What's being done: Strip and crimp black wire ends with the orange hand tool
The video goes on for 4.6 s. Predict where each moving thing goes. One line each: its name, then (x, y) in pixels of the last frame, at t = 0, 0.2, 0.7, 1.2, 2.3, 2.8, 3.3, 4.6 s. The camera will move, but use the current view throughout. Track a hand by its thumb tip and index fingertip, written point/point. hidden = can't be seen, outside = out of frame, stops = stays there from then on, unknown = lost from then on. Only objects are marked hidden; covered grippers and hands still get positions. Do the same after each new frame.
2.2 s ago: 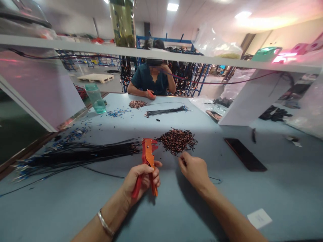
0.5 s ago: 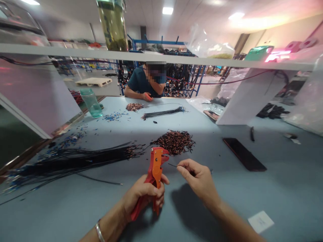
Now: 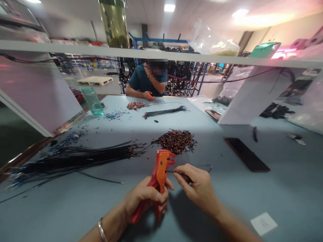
orange and red hand tool: (160, 175) (161, 176) (162, 176) (152, 168) (155, 172) (155, 171) (158, 174) (162, 180)
single black wire: (190, 177) (189, 177) (189, 179) (187, 186) (184, 190) (188, 186) (189, 179) (198, 184)
left hand: (161, 199)/(171, 188) (161, 199)/(171, 188) (162, 200)/(172, 189) (161, 180)/(162, 172) (164, 189)/(165, 178) (161, 192)/(168, 178) (162, 195)/(171, 176) (152, 182)/(156, 164)
right hand: (177, 172)/(175, 176) (177, 173)/(175, 177) (178, 174)/(175, 180) (173, 180)/(171, 186) (167, 190)/(164, 192) (174, 182)/(172, 188) (178, 173)/(177, 181) (182, 163)/(184, 167)

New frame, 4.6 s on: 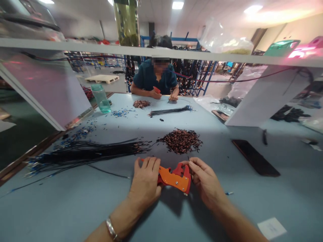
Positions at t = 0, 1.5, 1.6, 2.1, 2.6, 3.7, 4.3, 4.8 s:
orange and red hand tool: (168, 177) (166, 178) (166, 177) (169, 182) (170, 185) stops
single black wire: (204, 183) (205, 175) (206, 174) (208, 174) (209, 178) stops
left hand: (157, 179)/(161, 161) (172, 190)/(178, 187) (172, 191)/(178, 187) (176, 197)/(183, 193) (179, 200)/(183, 201) (182, 201)/(178, 206) (182, 201)/(175, 206) (182, 199)/(176, 205)
right hand: (188, 161)/(190, 165) (194, 169)/(191, 170) (195, 169)/(191, 170) (197, 168)/(194, 170) (197, 170)/(192, 172) (199, 172)/(193, 174) stops

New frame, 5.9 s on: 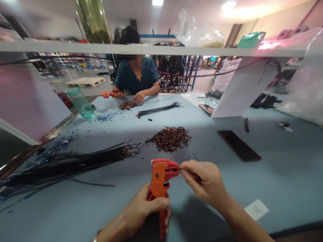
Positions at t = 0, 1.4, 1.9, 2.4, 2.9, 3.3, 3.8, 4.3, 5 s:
orange and red hand tool: (158, 190) (159, 189) (159, 190) (160, 191) (160, 193) (156, 184) (148, 179) (164, 193) (163, 191)
single black wire: (197, 175) (197, 175) (197, 176) (197, 177) (197, 179) (196, 175) (195, 175) (187, 175) (186, 169)
left hand: (171, 200)/(166, 205) (172, 201)/(167, 208) (172, 202)/(167, 207) (174, 200)/(168, 210) (174, 200)/(166, 217) (170, 194)/(163, 202) (161, 186)/(159, 187) (158, 191)/(160, 186) (156, 190)/(159, 185)
right hand: (184, 169)/(180, 174) (184, 169)/(181, 175) (184, 169)/(181, 176) (185, 170)/(181, 176) (186, 173)/(181, 177) (185, 167)/(181, 170) (183, 169)/(180, 172) (170, 181)/(173, 179) (167, 186)/(173, 188)

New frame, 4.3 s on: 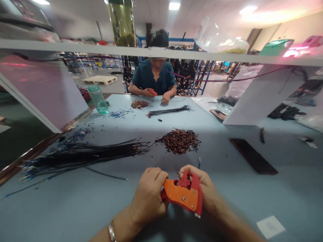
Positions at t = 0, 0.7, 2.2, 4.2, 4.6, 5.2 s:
orange and red hand tool: (173, 192) (172, 189) (174, 193) (181, 190) (177, 186) (178, 189)
single black wire: (197, 177) (197, 171) (195, 172) hidden (204, 189) (191, 168)
left hand: (167, 189)/(169, 185) (164, 187)/(168, 183) (164, 193)/(168, 182) (184, 194)/(174, 184) (179, 190)/(170, 181) (169, 193)/(171, 180)
right hand: (180, 181)/(182, 180) (177, 185)/(182, 188) (181, 190)/(183, 190) (185, 192)/(174, 183) (181, 186)/(176, 182) (181, 187)/(185, 188)

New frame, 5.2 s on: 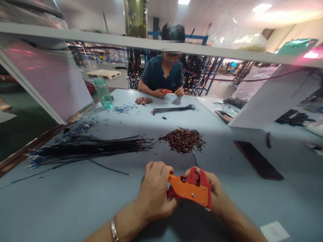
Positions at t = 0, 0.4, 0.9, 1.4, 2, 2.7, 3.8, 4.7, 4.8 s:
orange and red hand tool: (181, 188) (178, 181) (178, 183) (176, 185) (176, 185) (175, 184) (147, 152) (162, 164) (164, 164)
single black wire: (197, 167) (197, 164) (197, 163) (198, 165) (198, 165) (199, 168) (196, 172) (203, 181) (200, 181)
left hand: (172, 191)/(175, 178) (173, 185)/(173, 169) (176, 187)/(177, 166) (173, 186)/(174, 174) (170, 186)/(173, 181) (171, 185)/(167, 190) (157, 158)/(158, 155) (174, 179)/(172, 174) (177, 181)/(174, 177)
right hand: (185, 186)/(189, 187) (184, 182)/(187, 186) (182, 184)/(183, 185) (183, 182)/(182, 188) (183, 182)/(182, 189) (185, 189)/(192, 196) (184, 177)/(180, 181) (192, 177)/(183, 176) (187, 181)/(181, 181)

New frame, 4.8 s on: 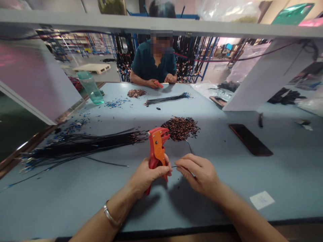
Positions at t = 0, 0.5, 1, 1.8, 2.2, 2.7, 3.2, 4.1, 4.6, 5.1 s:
orange and red hand tool: (158, 153) (160, 157) (163, 160) (149, 146) (147, 145) (145, 143) (143, 143) (143, 144) (144, 144) (147, 144)
single black wire: (193, 165) (191, 165) (191, 165) (197, 184) (198, 164) (202, 165) (201, 168) (180, 170) (202, 153) (201, 150)
left hand: (172, 167)/(169, 164) (174, 171)/(170, 168) (176, 175)/(173, 172) (161, 155)/(160, 154) (160, 155)/(159, 154) (158, 153)/(156, 151) (157, 152)/(156, 151) (155, 153)/(154, 150) (157, 152)/(155, 150) (159, 155)/(158, 153)
right hand: (182, 166)/(176, 166) (177, 171)/(172, 174) (180, 177)/(169, 178) (193, 186)/(197, 194) (193, 163)/(195, 169) (197, 164)/(199, 173) (198, 167)/(199, 173) (179, 162)/(181, 169) (194, 151)/(194, 156) (198, 147)/(197, 151)

